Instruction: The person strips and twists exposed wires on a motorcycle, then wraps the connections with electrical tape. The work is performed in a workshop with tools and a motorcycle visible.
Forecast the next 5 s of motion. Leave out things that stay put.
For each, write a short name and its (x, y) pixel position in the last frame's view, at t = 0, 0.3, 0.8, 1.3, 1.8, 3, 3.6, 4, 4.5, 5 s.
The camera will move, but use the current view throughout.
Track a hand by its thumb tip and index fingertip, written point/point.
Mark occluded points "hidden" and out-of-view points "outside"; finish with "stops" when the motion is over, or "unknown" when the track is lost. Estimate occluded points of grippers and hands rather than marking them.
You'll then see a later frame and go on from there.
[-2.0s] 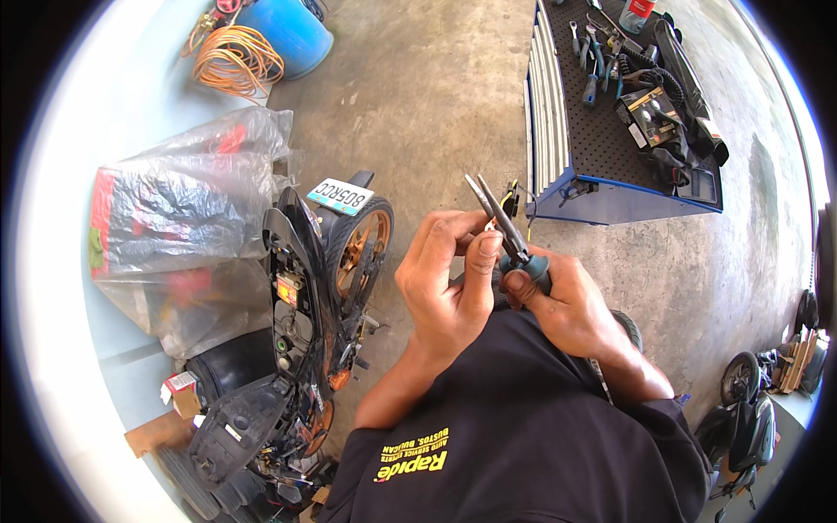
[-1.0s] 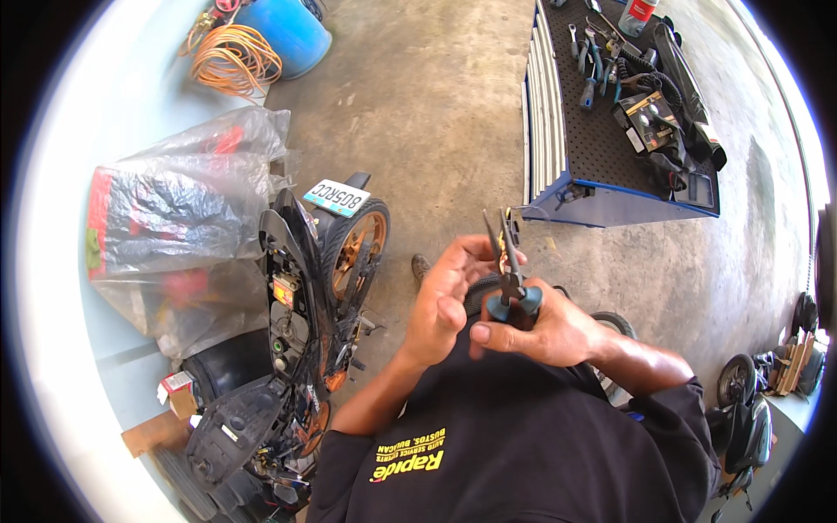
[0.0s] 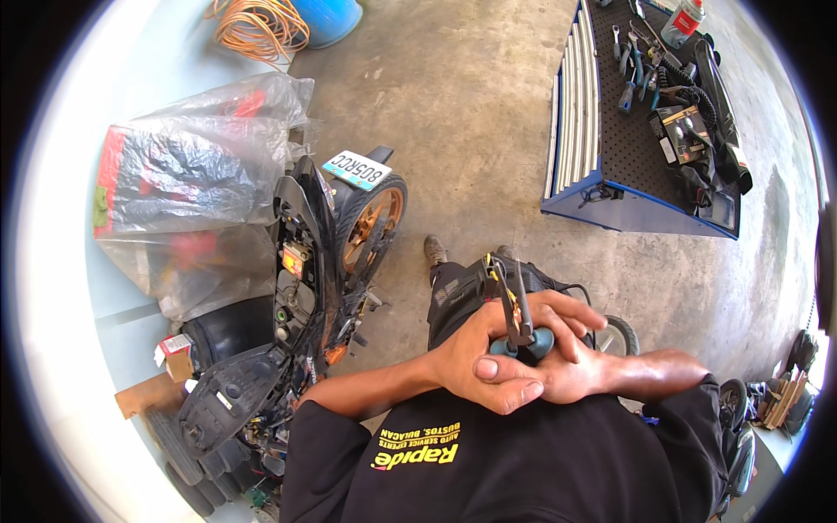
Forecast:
long-nose pliers with dark teal handles: (519, 327) (515, 331) (503, 345) (528, 216) (538, 222) (636, 137) (645, 149) stops
yellow and black wire with inline fuse holder and ring terminal: (494, 277) (486, 277) (473, 285) (516, 189) (553, 183) (461, 256) (477, 236) (458, 252) (495, 245) (428, 279)
left hand: (529, 387)/(566, 350) (524, 385)/(550, 357) (518, 371)/(529, 357) (496, 241)/(474, 202) (515, 201)/(499, 189) (397, 233)/(396, 216) (423, 236)/(419, 219) (421, 258)/(416, 216) (490, 231)/(478, 222) (384, 270)/(392, 255)
right hand: (475, 368)/(470, 343) (472, 368)/(463, 349) (470, 369)/(464, 358) (494, 234)/(492, 266) (508, 243)/(519, 249) (629, 155)/(649, 131) (474, 253)/(473, 236) (466, 265)/(470, 252) (507, 269)/(510, 243) (445, 270)/(453, 269)

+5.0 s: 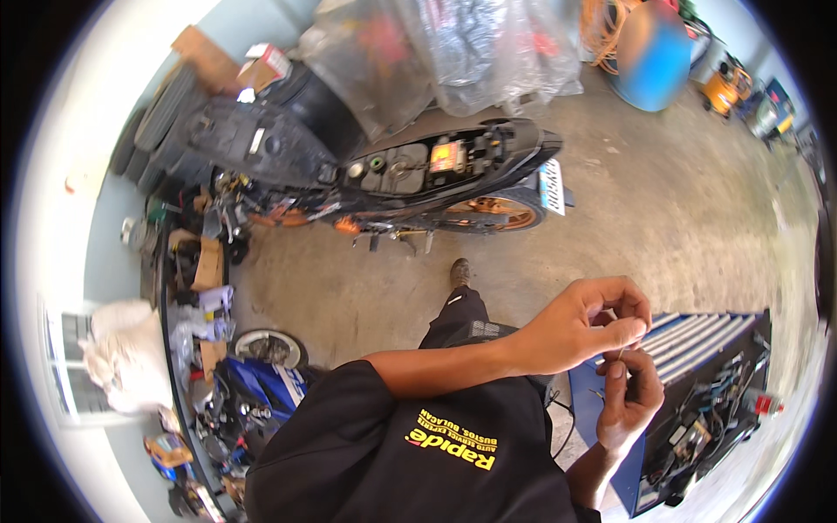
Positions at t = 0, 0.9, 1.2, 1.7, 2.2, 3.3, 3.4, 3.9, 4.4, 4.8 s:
yellow and black wire with inline fuse holder and ring terminal: (620, 353) (295, 222) (281, 214) (290, 195) (303, 175) (293, 182) (292, 188) (293, 186) (310, 206) (306, 217)
black electrical tape roll with green core: (377, 163) (377, 163) (377, 163) (376, 160) (321, 146) (285, 156) (292, 166) (317, 174) (318, 199) (311, 215)
left hand: (638, 331)/(643, 329) (293, 195)/(304, 190) (278, 193)/(286, 193) (282, 191)/(284, 190) (312, 167)/(314, 161) (303, 178)/(303, 176) (304, 181)/(304, 178) (310, 182)/(317, 172) (322, 210)/(322, 206) (317, 216)/(313, 212)
right hand: (619, 356)/(615, 358) (377, 169)/(379, 153) (389, 175)/(383, 167) (384, 173)/(377, 156) (358, 132)/(343, 143) (308, 163)/(320, 153) (323, 170)/(322, 160) (344, 176)/(340, 163) (338, 205)/(339, 193) (336, 210)/(332, 210)

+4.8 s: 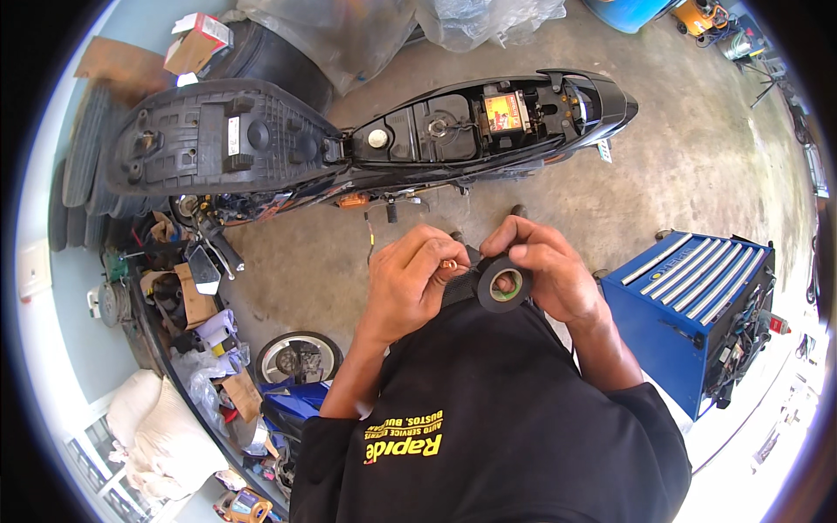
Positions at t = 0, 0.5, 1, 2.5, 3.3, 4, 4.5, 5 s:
yellow and black wire with inline fuse holder and ring terminal: (445, 265) (399, 245) (450, 230) (476, 254) (440, 284) (466, 236) (490, 260) (505, 245)
black electrical tape roll with green core: (504, 284) (495, 301) (514, 269) (496, 279) (480, 278) (505, 249) (516, 227) (490, 211)
left hand: (463, 260)/(457, 257) (463, 291)/(472, 287) (460, 234)/(451, 196) (475, 249)/(476, 231) (471, 281)/(461, 256) (468, 235)/(467, 223) (473, 235)/(470, 226) (457, 221)/(464, 217)
right hand: (506, 252)/(489, 247) (481, 292)/(475, 287) (495, 243)/(498, 236) (487, 245)/(485, 226) (497, 276)/(482, 254) (478, 274)/(496, 227) (500, 256)/(512, 215) (489, 238)/(497, 192)

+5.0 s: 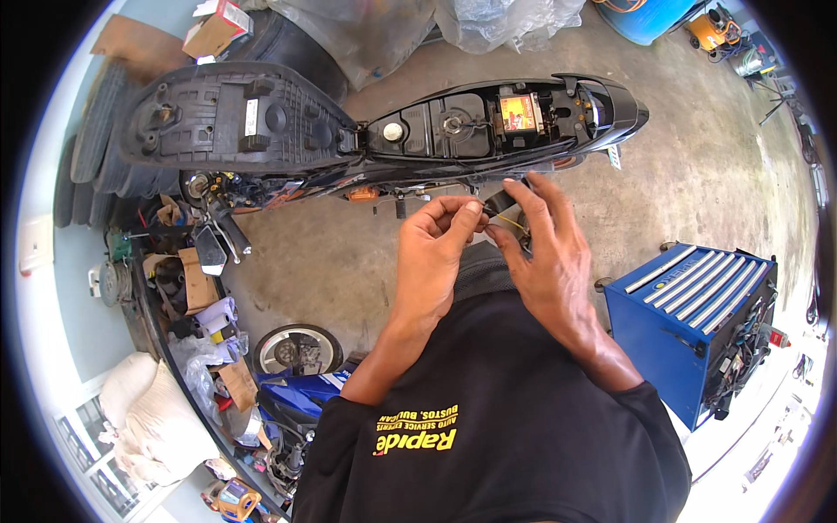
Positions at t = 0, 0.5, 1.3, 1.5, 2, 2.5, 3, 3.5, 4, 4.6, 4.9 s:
yellow and black wire with inline fuse holder and ring terminal: (521, 233) (517, 238) (505, 232) (522, 236) (515, 228) (526, 244) (525, 234) (546, 258) (523, 219) (546, 271) (546, 250)
black electrical tape roll with green core: (507, 199) (488, 254) (521, 200) (504, 201) (506, 266) (525, 202) (515, 239) (530, 190) (505, 199) (536, 218) (531, 204)
left hand: (475, 206)/(481, 203) (483, 229)/(479, 223) (493, 231)/(486, 227) (498, 231)/(491, 226) (495, 227)/(488, 223) (499, 235)/(493, 226) (503, 229)/(496, 223) (498, 227)/(495, 216) (495, 216)/(486, 214) (495, 219)/(494, 214) (506, 236)/(502, 230)
right hand: (506, 225)/(517, 178) (502, 258)/(495, 222) (500, 238)/(509, 217) (501, 225)/(523, 186) (510, 234)/(496, 222) (513, 230)/(510, 210) (490, 258)/(504, 203) (540, 207)/(519, 228) (507, 236)/(500, 187) (560, 262)/(509, 229) (541, 182)/(529, 200)

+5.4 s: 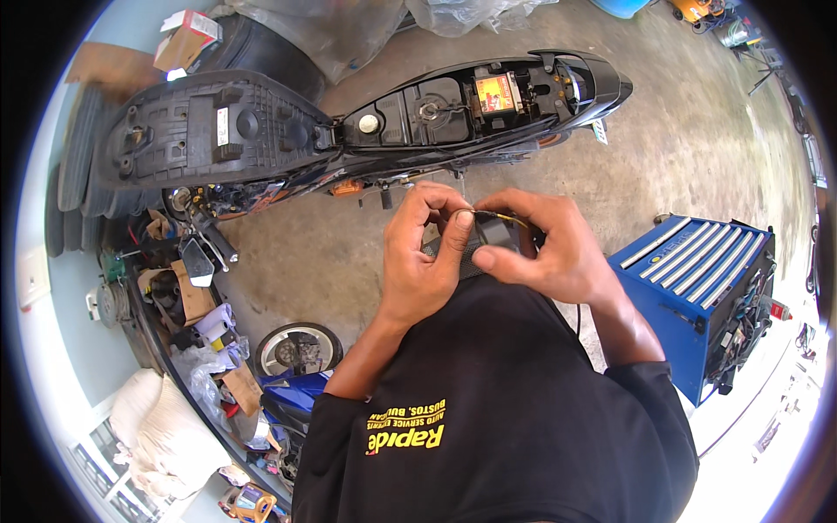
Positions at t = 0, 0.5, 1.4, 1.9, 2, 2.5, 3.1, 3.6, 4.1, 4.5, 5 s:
yellow and black wire with inline fuse holder and ring terminal: (527, 233) (520, 233) (514, 255) (541, 283) (524, 237) (502, 228) (520, 223) (509, 241) (529, 266) (530, 208) (472, 243)
black electrical tape roll with green core: (494, 237) (499, 186) (492, 235) (519, 203) (507, 191) (479, 202) (475, 167) (477, 223) (511, 194) (478, 204) (478, 222)
left hand: (470, 214)/(462, 209) (466, 221)/(458, 214) (477, 217)/(467, 211) (474, 210)/(464, 204) (472, 210)/(462, 207) (466, 203)/(457, 198) (464, 194)/(452, 190) (470, 199)/(464, 194) (474, 210)/(475, 201) (487, 197)/(470, 179) (469, 222)/(465, 203)
right hand: (480, 252)/(480, 214) (487, 230)/(511, 145) (482, 259)/(479, 197) (532, 234)/(479, 228) (487, 242)/(490, 197) (465, 230)/(479, 171) (478, 224)/(496, 191) (472, 244)/(475, 185) (516, 219)/(520, 181) (495, 204)/(511, 183) (471, 251)/(494, 215)

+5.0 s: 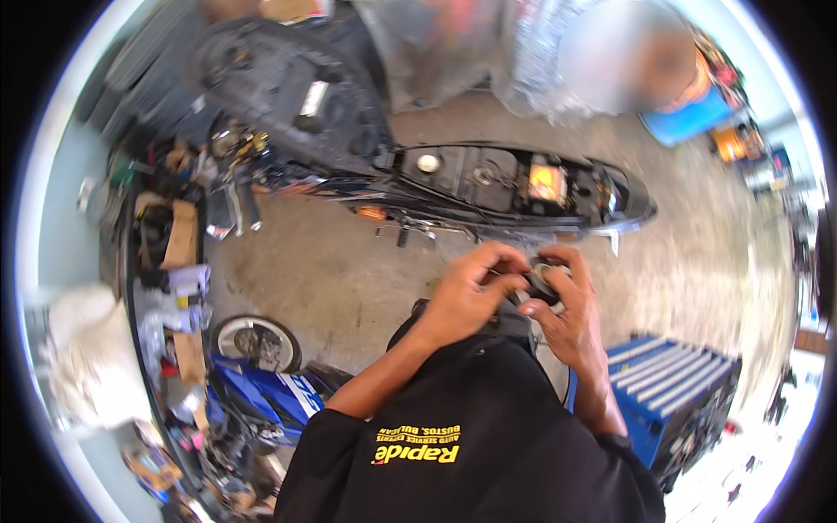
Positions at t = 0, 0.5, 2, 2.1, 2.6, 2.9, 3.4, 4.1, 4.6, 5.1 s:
yellow and black wire with inline fuse holder and ring terminal: (518, 298) hidden (679, 374) (676, 378) (629, 299) (578, 294) (546, 224) (652, 361) (677, 411) (678, 417)
black electrical tape roll with green core: (543, 281) (566, 283) (677, 434) stops
left hand: (522, 281)/(524, 264) (514, 253)/(513, 247) (692, 350)/(694, 335) (686, 353)/(690, 339) (614, 287)/(611, 274) (561, 233)/(560, 224) (534, 161)/(533, 158) (690, 349)/(694, 338) (678, 407)/(680, 394) (677, 412)/(684, 407)
right hand: (515, 305)/(539, 282) (526, 306)/(548, 300) (680, 400)/(683, 401) (679, 372)/(680, 363) (631, 352)/(626, 343) (587, 296)/(579, 293) (569, 282)/(553, 295) (664, 368)/(663, 363) (684, 417)/(683, 407) (674, 421)/(682, 413)

